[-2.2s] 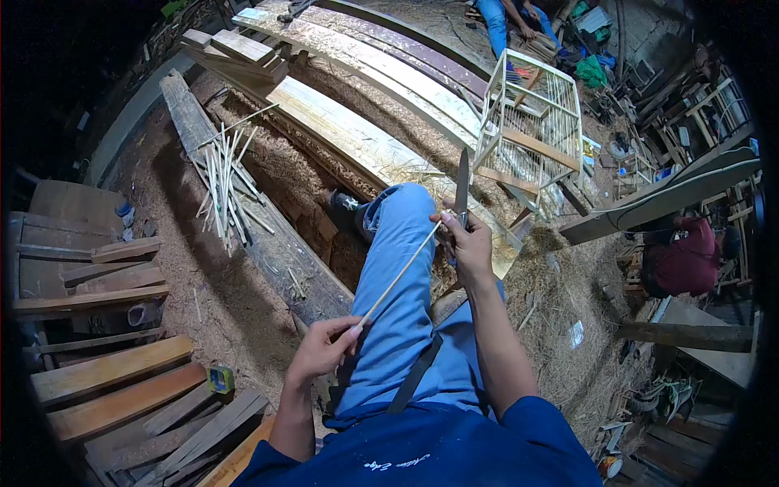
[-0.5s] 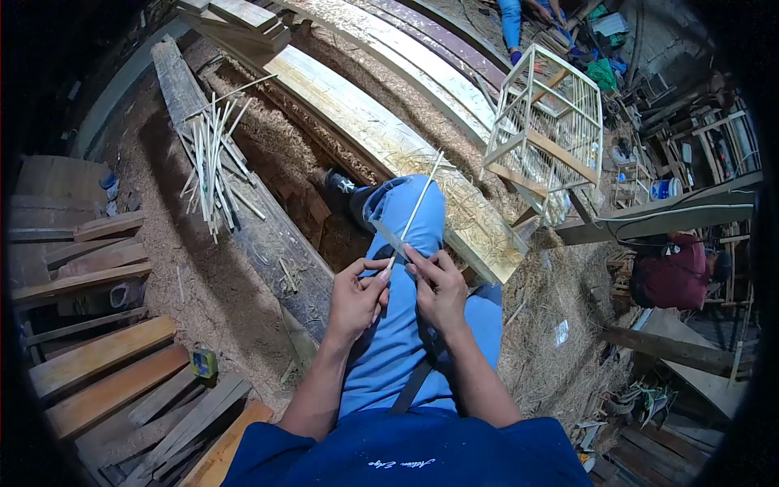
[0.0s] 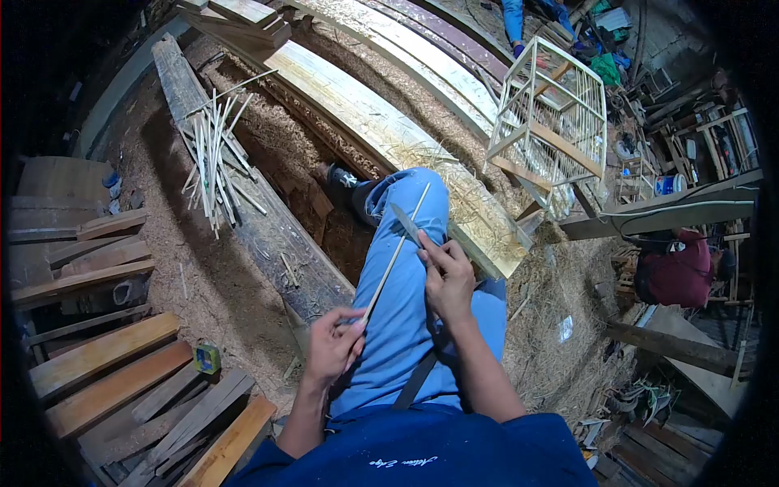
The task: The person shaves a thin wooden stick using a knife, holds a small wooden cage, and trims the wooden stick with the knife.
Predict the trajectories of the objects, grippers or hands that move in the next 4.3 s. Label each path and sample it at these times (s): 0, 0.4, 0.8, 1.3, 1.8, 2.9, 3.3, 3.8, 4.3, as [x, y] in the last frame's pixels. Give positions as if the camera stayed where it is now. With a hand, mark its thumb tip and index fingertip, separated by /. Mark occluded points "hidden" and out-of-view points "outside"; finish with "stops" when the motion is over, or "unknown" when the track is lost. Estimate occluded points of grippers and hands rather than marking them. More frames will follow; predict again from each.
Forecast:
thin wooden stick: [392, 262] [397, 258] [417, 228] [395, 261] [387, 278] [382, 287] [394, 266] [416, 251] [412, 245]
knife with steel blade: [416, 236] [442, 228] [417, 242] [415, 238] [433, 213] [429, 221] [449, 228] [440, 252] [423, 254]
left hand: [363, 321]/[366, 314] [365, 313]/[369, 302] [403, 260]/[408, 247] [364, 323]/[371, 305] [358, 336]/[363, 317] [349, 351]/[353, 335] [377, 308]/[382, 290] [407, 281]/[407, 263] [401, 289]/[401, 271]
right hand: [423, 256]/[422, 234] [436, 239]/[440, 213] [430, 267]/[424, 240] [426, 261]/[418, 234] [439, 233]/[434, 208] [436, 240]/[432, 217] [452, 247]/[454, 243] [450, 269]/[450, 266] [436, 267]/[440, 260]

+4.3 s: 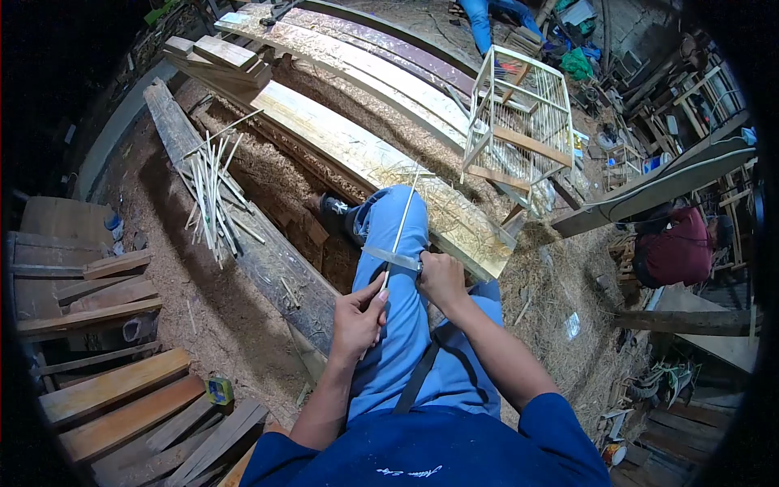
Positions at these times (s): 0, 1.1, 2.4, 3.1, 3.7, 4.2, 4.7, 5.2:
thin wooden stick: [393, 252] [385, 274] [396, 268] [389, 259] [396, 250] [394, 247] [392, 247] [394, 258]
knife with steel blade: [409, 263] [413, 238] [401, 283] [404, 266] [407, 268] [406, 248] [413, 225] [437, 227]
left hand: [387, 292]/[387, 277] [368, 330]/[376, 318] [383, 312]/[390, 303] [380, 311]/[385, 302] [384, 291]/[388, 283] [381, 293]/[386, 286] [379, 296]/[384, 288] [381, 300]/[385, 293]
right hand: [422, 273]/[425, 266] [429, 254]/[430, 252] [424, 294]/[426, 287] [424, 280]/[426, 271] [429, 275]/[431, 269] [429, 261]/[429, 252] [432, 231]/[432, 230] [429, 233]/[442, 246]

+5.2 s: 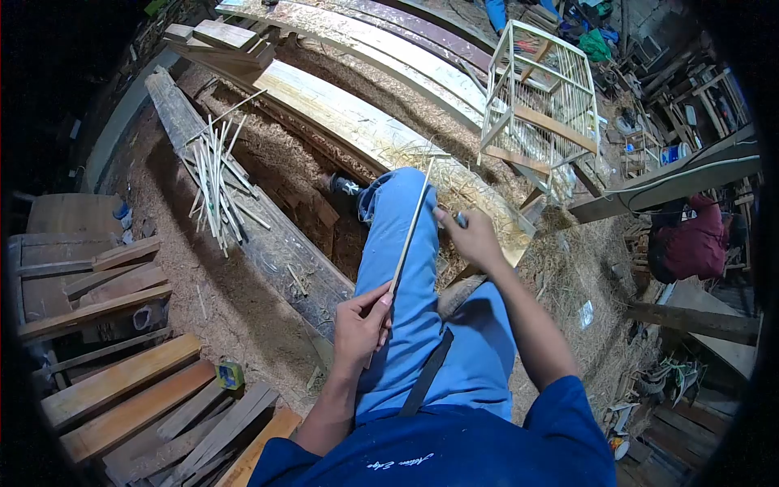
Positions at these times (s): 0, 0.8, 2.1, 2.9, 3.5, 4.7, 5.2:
thin wooden stick: [405, 248] [408, 245] [400, 259] [403, 254] [382, 300] [385, 294] [409, 241]
knife with steel blade: [453, 213] [411, 276] [431, 244] [410, 252] [435, 215] [436, 219] [404, 269]
left hand: [390, 295]/[395, 286] [393, 291]/[398, 287] [386, 297]/[389, 282] [385, 303]/[387, 289] [352, 366]/[356, 351] [351, 358]/[356, 345] [386, 284]/[389, 272]
right hand: [444, 220]/[458, 233] [411, 283]/[434, 286] [440, 258]/[431, 233] [418, 276]/[413, 250] [443, 235]/[439, 213] [444, 240]/[441, 218] [422, 290]/[412, 265]

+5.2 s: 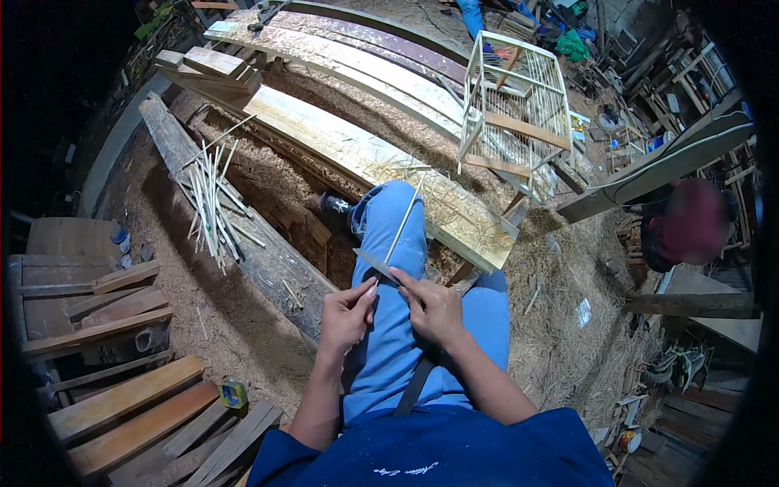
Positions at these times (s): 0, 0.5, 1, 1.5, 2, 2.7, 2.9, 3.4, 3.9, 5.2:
thin wooden stick: [392, 248] [383, 263] [384, 288] [384, 277] [384, 263] [376, 240] [392, 228] [405, 179] [447, 136] [444, 188]
knife with steel blade: [389, 274] [394, 267] [438, 227] [417, 257] [408, 272] [400, 259] [410, 253] [427, 216] [455, 195] [421, 286]
left hand: [373, 289]/[376, 279] [363, 318]/[368, 306] [357, 341]/[365, 330] [363, 318]/[372, 321] [358, 310]/[367, 312] [363, 297]/[364, 280] [368, 288]/[367, 274] [359, 233]/[362, 225] [395, 197]/[398, 192] [404, 282]/[412, 329]
right hand: [408, 293]/[396, 269] [406, 284]/[397, 261] [439, 230]/[437, 209] [426, 272]/[422, 252] [419, 291]/[416, 272] [414, 277]/[409, 257] [421, 272]/[415, 254] [433, 238]/[428, 215] [456, 215]/[453, 187] [463, 323]/[436, 285]

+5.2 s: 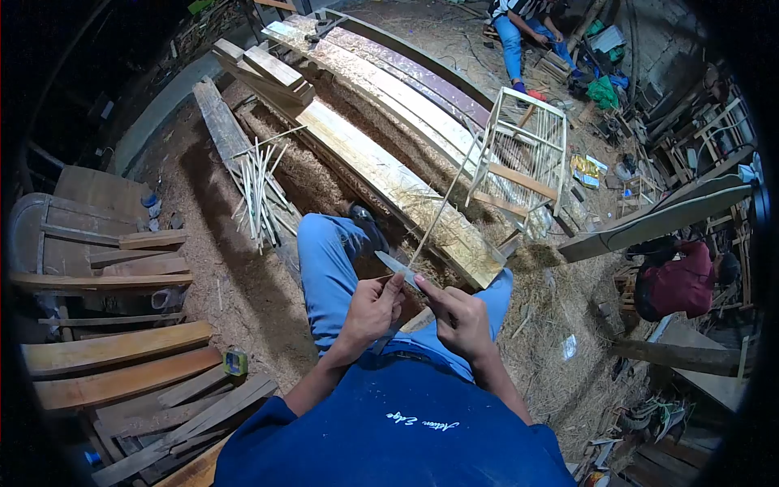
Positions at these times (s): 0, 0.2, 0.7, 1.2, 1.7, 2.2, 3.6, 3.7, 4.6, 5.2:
thin wooden stick: [432, 224] [411, 220] [405, 215] [408, 218] [408, 222] [417, 217] [414, 216] [415, 220] [429, 242] [429, 231]
knife with steel blade: [410, 278] [394, 275] [387, 273] [391, 270] [395, 267] [399, 267] [400, 271] [396, 274] [402, 287] [446, 246]
left hand: [400, 272]/[401, 302] [381, 270]/[377, 306] [372, 269]/[369, 307] [377, 270]/[379, 299] [385, 262]/[387, 283] [387, 265]/[383, 298] [386, 276]/[400, 279] [387, 278]/[399, 282] [389, 296]/[390, 312] [392, 287]/[402, 290]
right hand: [433, 307]/[418, 278] [419, 300]/[402, 276] [415, 302]/[393, 275] [414, 298]/[398, 273] [416, 299]/[400, 268] [418, 294]/[405, 269] [414, 294]/[409, 272] [407, 297]/[403, 274] [415, 307]/[406, 285] [448, 268]/[450, 252]

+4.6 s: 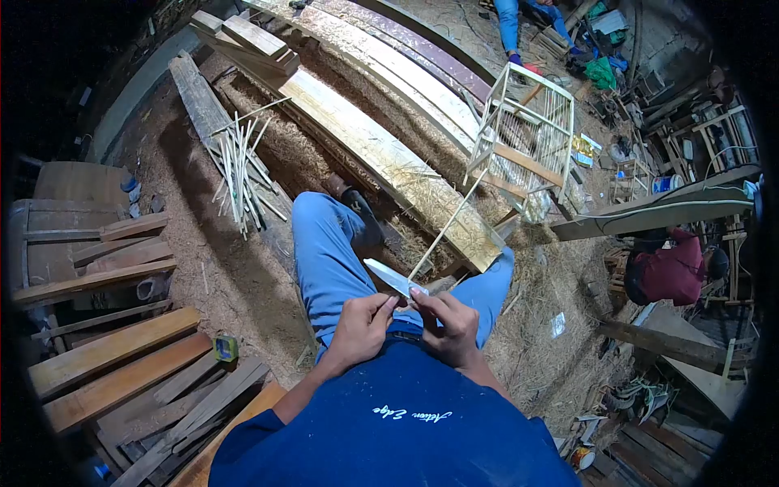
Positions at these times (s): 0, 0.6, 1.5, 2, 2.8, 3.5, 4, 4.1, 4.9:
thin wooden stick: [437, 239] [437, 226] [419, 231] [376, 241] [368, 240] [350, 268] [374, 230] [370, 234] [350, 274]
knife with steel blade: [408, 289] [457, 244] [411, 256] [428, 233] [355, 263] [358, 256] [360, 246] [358, 247] [368, 230]
left hand: [394, 299]/[395, 315] [397, 290]/[406, 291] [386, 302]/[396, 304] [360, 282]/[368, 276] [354, 268]/[359, 280] [332, 313]/[339, 307] [360, 257]/[364, 253] [358, 260]/[361, 254] [328, 323]/[332, 314]
right hand: [421, 309]/[413, 288] [459, 268]/[462, 251] [432, 273]/[426, 263] [431, 250]/[428, 233] [370, 281]/[356, 260] [369, 274]/[359, 254] [368, 259]/[362, 246] [367, 261]/[360, 247] [377, 242]/[372, 228]

